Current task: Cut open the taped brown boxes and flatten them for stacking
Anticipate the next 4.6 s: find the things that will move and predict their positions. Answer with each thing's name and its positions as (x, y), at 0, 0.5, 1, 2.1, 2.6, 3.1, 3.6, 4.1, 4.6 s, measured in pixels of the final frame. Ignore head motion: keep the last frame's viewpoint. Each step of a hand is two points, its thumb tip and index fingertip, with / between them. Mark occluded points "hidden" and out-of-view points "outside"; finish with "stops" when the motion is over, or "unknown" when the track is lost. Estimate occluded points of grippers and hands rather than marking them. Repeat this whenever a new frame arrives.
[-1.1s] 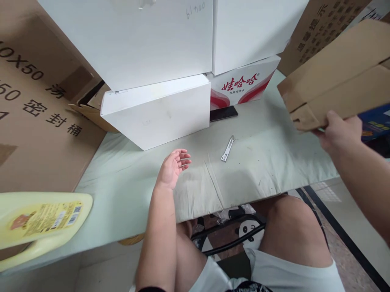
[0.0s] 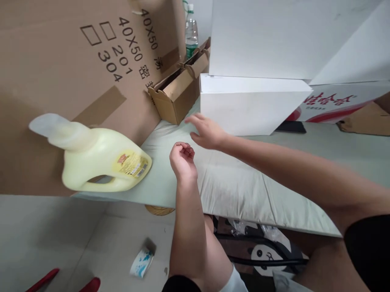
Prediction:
brown cardboard box: (173, 96) (164, 106) (206, 152) (265, 169) (270, 169) (263, 167) (268, 148) (284, 178) (262, 173)
left hand: (183, 147)/(183, 148) (171, 149)/(171, 153) (172, 149)/(175, 159) (248, 148)/(246, 126) (268, 147)/(248, 127) (258, 146)/(256, 139) (241, 133)/(245, 142) (266, 168)/(251, 180) (273, 159)/(275, 152)
right hand: (194, 132)/(182, 123) (152, 122)/(153, 117) (242, 172)/(224, 175) (317, 198)/(321, 193) (305, 181)/(342, 165) (306, 191)/(312, 168) (326, 179)/(366, 155) (324, 171)/(312, 157) (294, 169)/(282, 158)

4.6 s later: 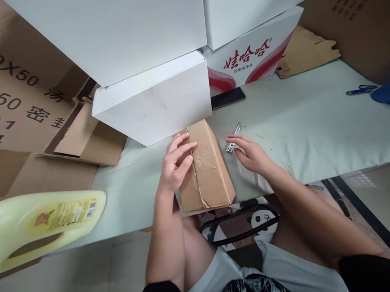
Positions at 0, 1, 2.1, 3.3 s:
brown cardboard box: (205, 166) (225, 159) (223, 160) (211, 145)
silver utility knife: (233, 139) (268, 159) (271, 126) hidden
left hand: (192, 156)/(197, 146) (209, 155)/(212, 139) (212, 156)/(208, 142) (171, 152)/(168, 151)
right hand: (233, 150)/(222, 142) (267, 157)/(260, 160) (268, 128)/(262, 130) (245, 158)/(229, 144)

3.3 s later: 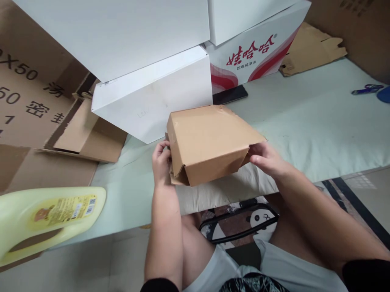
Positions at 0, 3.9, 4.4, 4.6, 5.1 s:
brown cardboard box: (212, 143) (205, 106) (223, 106) (241, 105) (198, 97)
left hand: (172, 149)/(168, 149) (146, 145)/(158, 138) (173, 154)/(170, 137) (192, 161)/(191, 145) (144, 150)/(158, 132)
right hand: (246, 156)/(231, 142) (264, 138)/(265, 119) (245, 157)/(260, 112) (260, 139)/(284, 114) (308, 147)/(282, 128)

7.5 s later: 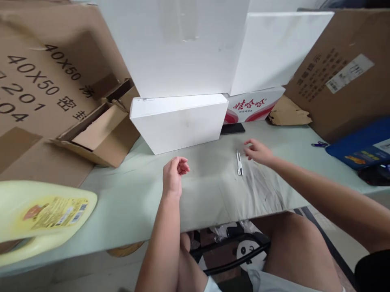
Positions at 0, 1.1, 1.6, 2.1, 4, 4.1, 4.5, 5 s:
brown cardboard box: (101, 135) (107, 144) (198, 174) (215, 190) (235, 169) (236, 170) (223, 175) (222, 174)
left hand: (180, 156)/(186, 161) (42, 214)/(54, 231) (59, 196)/(70, 212) (211, 158)/(198, 144) unknown
right hand: (243, 149)/(242, 146) (84, 169)/(94, 167) (214, 198)/(200, 207) (237, 231)/(239, 232) (256, 163)/(256, 139) (252, 163)/(247, 141) (235, 170)/(227, 154) (236, 166)/(233, 160)

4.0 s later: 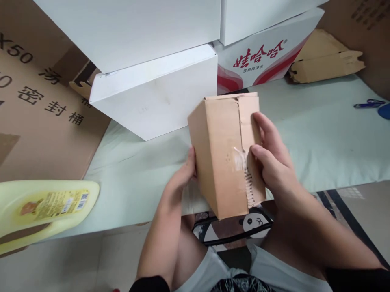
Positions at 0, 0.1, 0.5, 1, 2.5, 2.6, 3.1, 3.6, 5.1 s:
brown cardboard box: (229, 154) (232, 154) (216, 160) (214, 160) (219, 158) (218, 158) (218, 158) (224, 158) (210, 143)
silver utility knife: (238, 135) (238, 135) (238, 135) (239, 136) (259, 164) (252, 167) (249, 173) (284, 142) hidden
right hand: (252, 148)/(252, 114) (248, 147)/(242, 117) (223, 158)/(217, 136) (235, 148)/(233, 139) (237, 157)/(233, 158) (234, 160)/(233, 157) (236, 167)/(234, 170) (257, 131)/(257, 129) (256, 162)/(240, 135)

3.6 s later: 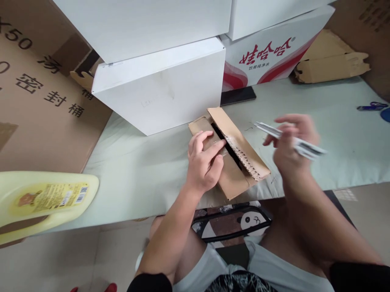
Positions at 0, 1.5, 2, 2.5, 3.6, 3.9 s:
brown cardboard box: (229, 154) (215, 138) (219, 164) (213, 149) (219, 150) (237, 179)
right hand: (264, 128)/(262, 126) (263, 158)/(246, 131) (277, 150)/(264, 148) (266, 122)/(269, 122) unknown

